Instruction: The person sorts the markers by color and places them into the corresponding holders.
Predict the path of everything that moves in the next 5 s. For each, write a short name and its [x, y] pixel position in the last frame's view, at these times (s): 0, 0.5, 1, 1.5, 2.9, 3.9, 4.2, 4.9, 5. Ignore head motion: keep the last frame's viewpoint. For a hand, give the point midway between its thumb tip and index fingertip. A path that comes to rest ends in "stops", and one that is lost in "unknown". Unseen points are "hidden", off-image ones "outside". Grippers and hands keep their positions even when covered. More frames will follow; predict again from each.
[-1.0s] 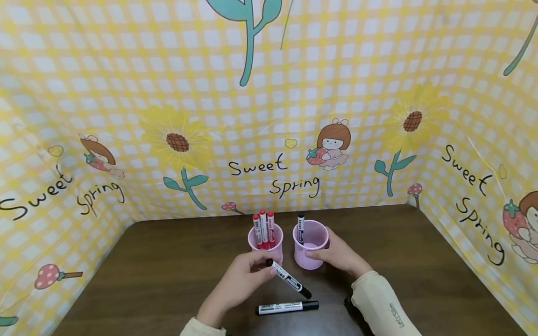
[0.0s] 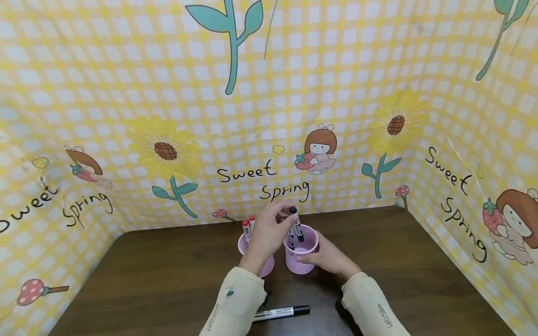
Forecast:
white marker with black cap: [297, 225] [299, 227] [305, 231] [309, 233] stops
left hand: [286, 210] [291, 213] [295, 215] [300, 219] [301, 219] [250, 310] [246, 315] [249, 303] [251, 300]

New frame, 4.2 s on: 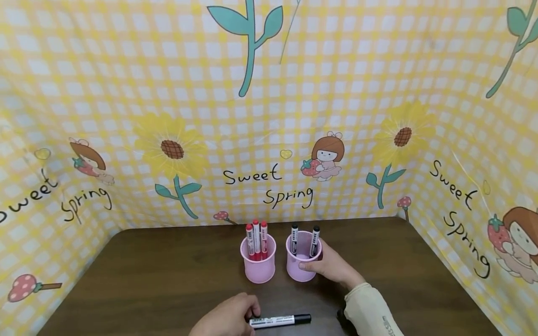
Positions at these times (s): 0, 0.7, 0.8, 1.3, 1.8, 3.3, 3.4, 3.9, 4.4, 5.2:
white marker with black cap: [280, 321] [280, 313] [281, 311] [281, 309] [275, 306] [303, 227] [302, 228] [305, 237] [304, 241] [306, 243]
left hand: [246, 322] [250, 309] [252, 306] [253, 298] [251, 287] [295, 210] [295, 211] [299, 219] [300, 223] [300, 227]

